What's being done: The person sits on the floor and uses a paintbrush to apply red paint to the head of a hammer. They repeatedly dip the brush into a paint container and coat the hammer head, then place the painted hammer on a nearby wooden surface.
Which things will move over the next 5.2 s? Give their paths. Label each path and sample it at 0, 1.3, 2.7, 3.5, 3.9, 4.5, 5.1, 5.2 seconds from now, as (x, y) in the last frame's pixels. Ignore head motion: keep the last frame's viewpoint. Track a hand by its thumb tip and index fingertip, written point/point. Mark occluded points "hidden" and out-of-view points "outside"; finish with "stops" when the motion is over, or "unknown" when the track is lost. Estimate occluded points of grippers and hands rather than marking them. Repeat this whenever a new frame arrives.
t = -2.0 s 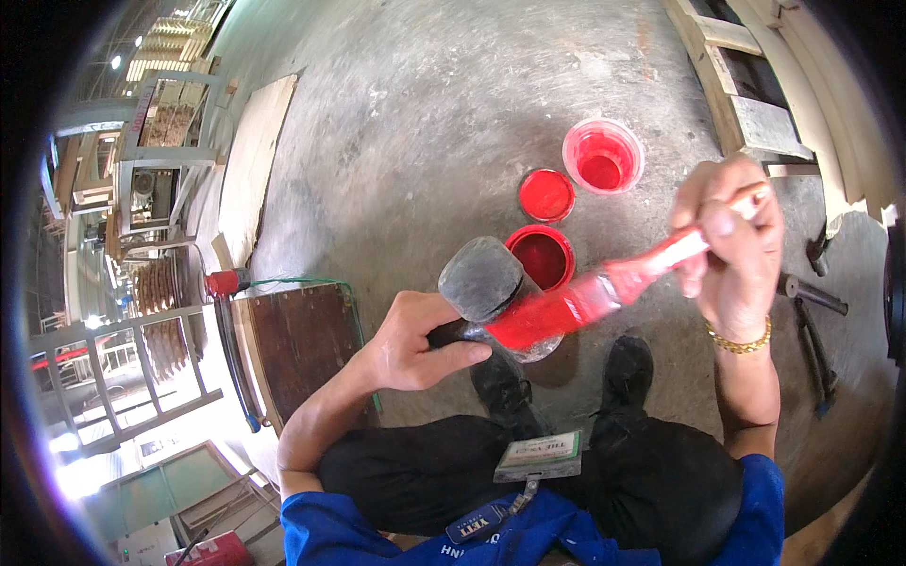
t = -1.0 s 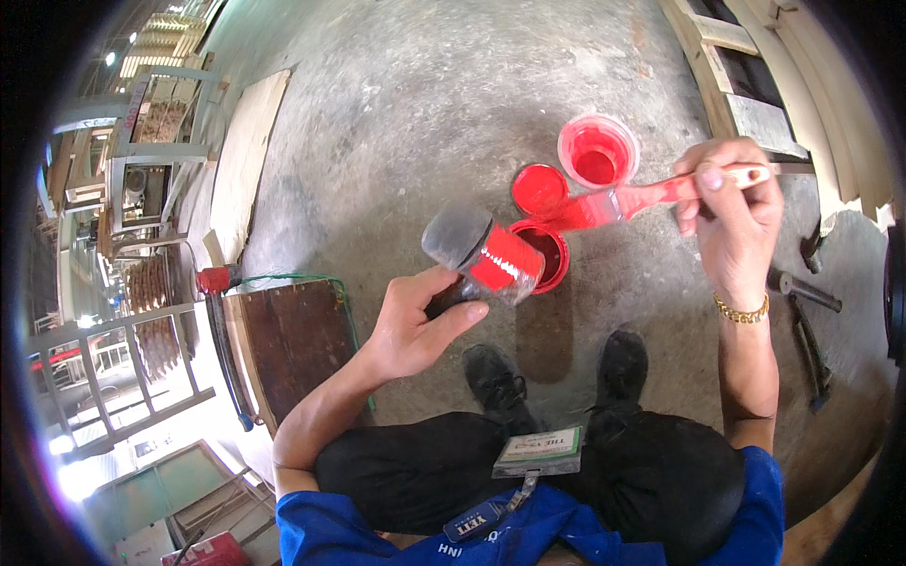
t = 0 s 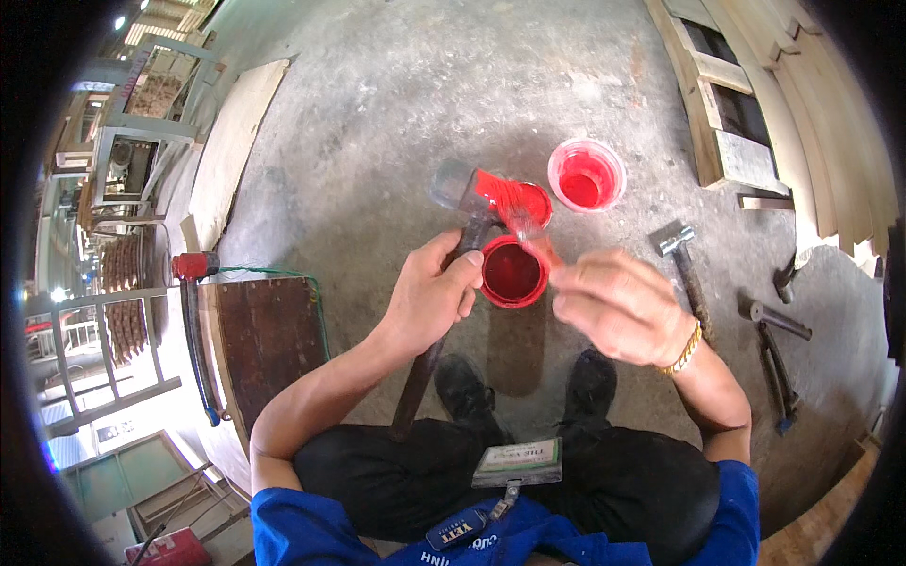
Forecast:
sledgehammer with dark handle and partly red head: (481, 202) (492, 213) (498, 219) (493, 217) (493, 218) (506, 208) (476, 260) (475, 271)
red-stained paintbrush: (538, 243) (539, 273) (558, 238) (587, 253) (589, 216) (651, 193) (629, 208) (643, 227)
left hand: (476, 257)/(478, 268) (492, 279)/(489, 281) (500, 283)/(499, 283) (493, 268)/(493, 277) (492, 270)/(492, 275) (493, 275)/(496, 263) (485, 290)/(475, 267) (484, 295)/(476, 271)
right hand: (580, 328)/(575, 299) (576, 337)/(577, 317) (575, 239)/(583, 229) (610, 265)/(620, 256) (610, 224)/(614, 217) (716, 185)/(712, 177) (692, 182)/(679, 181) (710, 194)/(696, 193)

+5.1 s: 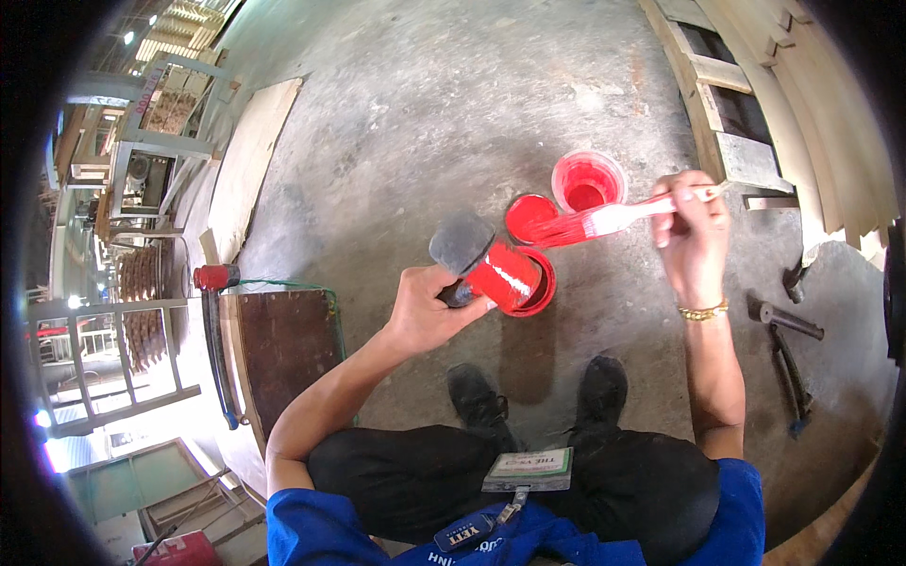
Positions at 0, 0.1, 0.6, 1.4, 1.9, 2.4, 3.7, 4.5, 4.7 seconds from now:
sledgehammer with dark handle and partly red head: (483, 270) (482, 280) (467, 315) (439, 245) (409, 234) (419, 255) (474, 262) (465, 255) (472, 263)
red-stained paintbrush: (623, 215) (635, 233) (566, 278) (546, 251) (515, 285) (610, 216) (599, 206) (532, 286) (619, 207)
left hand: (492, 299)/(482, 277) (490, 303)/(483, 280) (478, 327)/(480, 310) (419, 256)/(405, 248) (409, 275)/(391, 280) (381, 292)/(363, 278) (431, 303)/(416, 282) (435, 291)/(421, 267) (433, 294)/(419, 267)
right hand: (682, 186)/(670, 186) (699, 196)/(685, 195) (651, 193)/(632, 199) (567, 243)/(565, 242) (529, 283)/(526, 278) (659, 181)/(653, 182) (668, 187)/(667, 179) (610, 314)/(627, 296) (690, 220)/(697, 205)

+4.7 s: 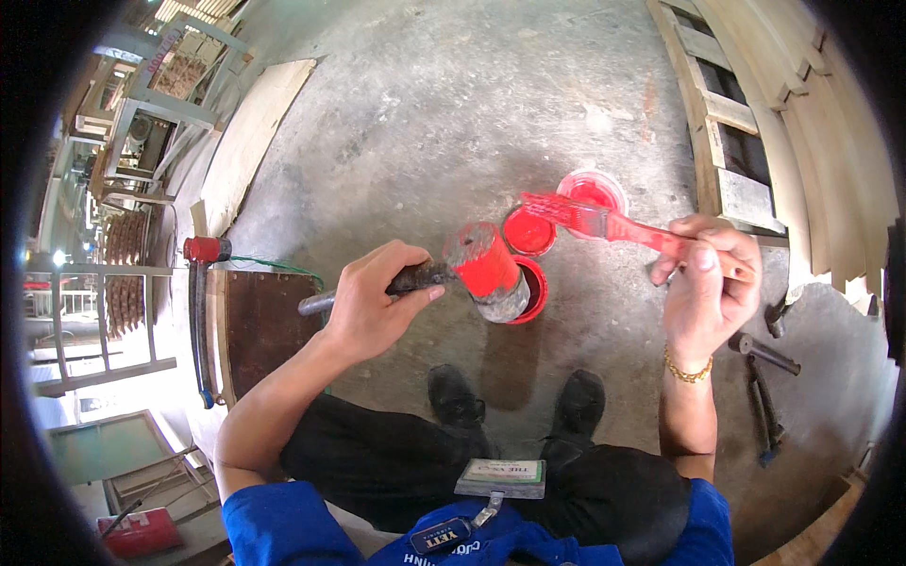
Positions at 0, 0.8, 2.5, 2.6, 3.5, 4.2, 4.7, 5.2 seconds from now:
sledgehammer with dark handle and partly red head: (476, 266) (475, 261) (495, 286) (493, 293) (481, 303) (472, 248) (448, 298) (453, 303)
red-stained paintbrush: (630, 231) (620, 222) (608, 250) (620, 232) (628, 222) (529, 285) (491, 302) (487, 295)
left hand: (433, 292)/(423, 264) (443, 289)/(431, 264) (449, 307)/(439, 279) (451, 313)/(441, 283) (445, 320)/(437, 291) (441, 288)/(432, 270) (418, 313)/(407, 302) (425, 311)/(409, 302)
right hand: (693, 250)/(701, 238) (659, 238)/(670, 231) (688, 211)/(674, 199) (699, 197)/(684, 189) (710, 204)/(696, 198) (555, 338)/(571, 330) (517, 315)/(524, 304) (517, 303)/(520, 296)

